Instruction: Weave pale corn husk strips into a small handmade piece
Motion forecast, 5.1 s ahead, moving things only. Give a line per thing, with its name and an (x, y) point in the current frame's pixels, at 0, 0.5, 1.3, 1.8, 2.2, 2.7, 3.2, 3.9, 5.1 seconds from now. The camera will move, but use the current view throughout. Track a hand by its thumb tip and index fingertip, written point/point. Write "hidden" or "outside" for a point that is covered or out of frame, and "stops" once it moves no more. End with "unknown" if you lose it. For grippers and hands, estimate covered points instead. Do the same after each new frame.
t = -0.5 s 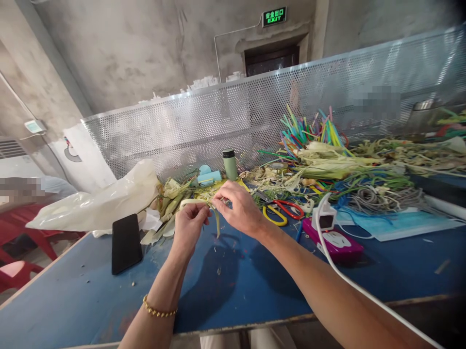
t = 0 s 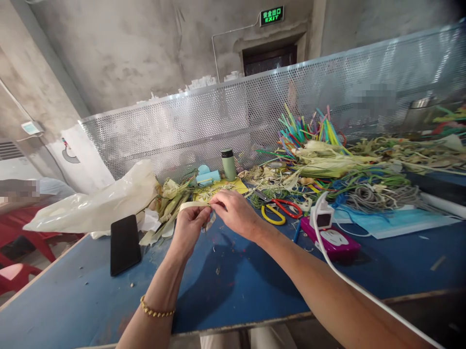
pale woven corn husk strips: (210, 207) (211, 206) (216, 207) (213, 209) (218, 212) (221, 215) (212, 210) (208, 207) (204, 206)
left hand: (213, 208)/(209, 222) (213, 207)/(208, 221) (217, 212)/(215, 219) (216, 211)/(216, 221) (220, 218)/(224, 224) (225, 216)/(222, 231) (215, 211)/(216, 217) (211, 207)/(212, 209) (205, 204)/(200, 204)

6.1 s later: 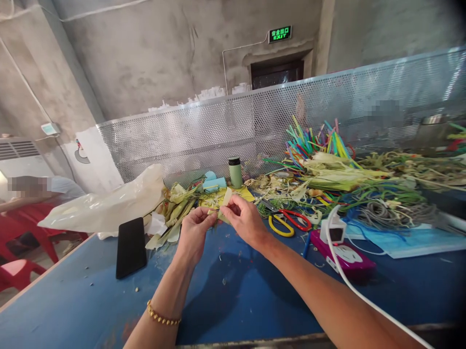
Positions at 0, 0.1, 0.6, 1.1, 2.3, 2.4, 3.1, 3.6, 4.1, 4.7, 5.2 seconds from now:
left hand: (219, 214)/(216, 215) (220, 214)/(217, 215) (224, 216)/(219, 220) (213, 212)/(210, 214) (214, 211)/(209, 212) (214, 211)/(209, 212) (218, 214)/(212, 214) (219, 215)/(212, 215) (213, 212)/(207, 211) (223, 218)/(220, 215) (226, 222)/(221, 210)
right hand: (223, 208)/(228, 213) (224, 208)/(229, 212) (225, 207)/(230, 213) (217, 217)/(222, 221) (221, 219)/(222, 221) (220, 220)/(221, 223) (219, 210)/(232, 225) (223, 211)/(230, 218) (220, 215)/(219, 216) (220, 212)/(227, 216) (221, 216)/(229, 218)

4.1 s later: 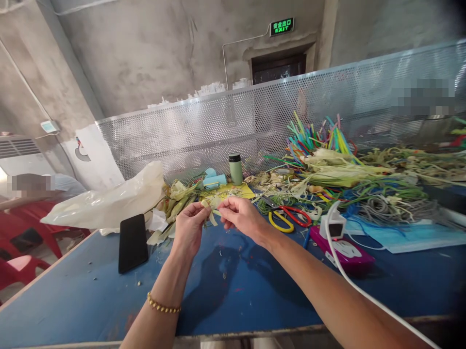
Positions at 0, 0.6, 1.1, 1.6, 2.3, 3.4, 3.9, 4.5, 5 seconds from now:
pale woven corn husk strips: (212, 210) (219, 212) (220, 212) (215, 211) (218, 210) (220, 211) (222, 217) (233, 227) (232, 231)
left hand: (213, 208)/(207, 208) (223, 213)/(220, 211) (226, 218)/(221, 206) (218, 212)/(213, 204) (224, 213)/(219, 207) (226, 214)/(219, 211) (231, 220)/(223, 213) (238, 234)/(232, 236) (237, 237)/(228, 240)
right hand: (220, 211)/(219, 212) (220, 208)/(227, 212) (221, 212)/(229, 214) (226, 203)/(225, 205) (219, 207)/(222, 213) (222, 206)/(229, 216) (218, 213)/(222, 217) (219, 211)/(219, 213) (219, 211)/(223, 216)

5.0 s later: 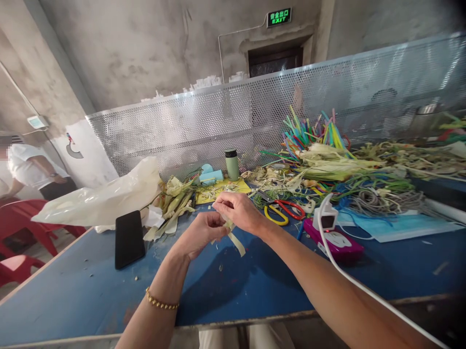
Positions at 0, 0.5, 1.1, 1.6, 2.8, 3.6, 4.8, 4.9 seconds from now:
pale woven corn husk strips: (229, 225) (229, 227) (221, 215) (216, 210) (203, 212) (215, 210) (220, 205) (221, 206)
left hand: (233, 231)/(224, 234) (230, 220)/(229, 229) (222, 208)/(220, 220) (213, 201)/(214, 212) (204, 201)/(205, 201) (221, 205)/(218, 215) (223, 206)/(222, 215) (225, 208)/(221, 218)
right hand: (215, 206)/(219, 211) (215, 206)/(219, 213) (220, 190)/(225, 200) (224, 194)/(228, 202) (210, 227)/(213, 232) (216, 202)/(221, 209) (218, 199)/(225, 207) (219, 199)/(224, 206)

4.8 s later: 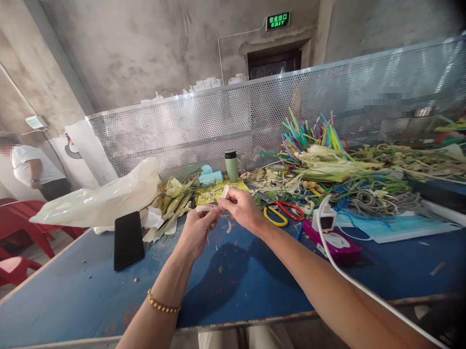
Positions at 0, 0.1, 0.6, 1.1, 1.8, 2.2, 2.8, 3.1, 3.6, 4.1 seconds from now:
pale woven corn husk strips: (221, 206) (221, 207) (226, 218) (226, 218) (209, 204) (214, 206) stops
left hand: (223, 207)/(222, 216) (225, 209)/(221, 219) (229, 216)/(227, 224) (232, 218)/(226, 226) (211, 205)/(209, 206) (214, 204)/(214, 208) (213, 204)/(213, 211) (212, 204)/(212, 207) (213, 204)/(217, 210) (215, 205)/(218, 207)
right hand: (218, 200)/(225, 208) (219, 200)/(224, 207) (217, 207)/(221, 211) (216, 204)/(221, 208) (215, 206)/(223, 218) (214, 211)/(225, 221) (215, 213)/(220, 219) (217, 216)/(221, 223) (221, 197)/(220, 206) (218, 210)/(224, 216)

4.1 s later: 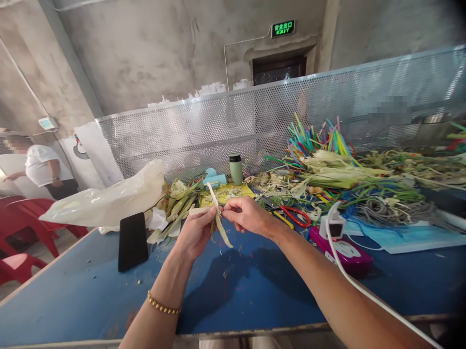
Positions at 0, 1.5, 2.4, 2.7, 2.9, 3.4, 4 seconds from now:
right hand: (223, 214)/(229, 220) (224, 210)/(228, 215) (224, 202)/(228, 207) (226, 203)/(231, 209) (227, 200)/(232, 207) (226, 198)/(230, 204) (223, 203)/(225, 210)

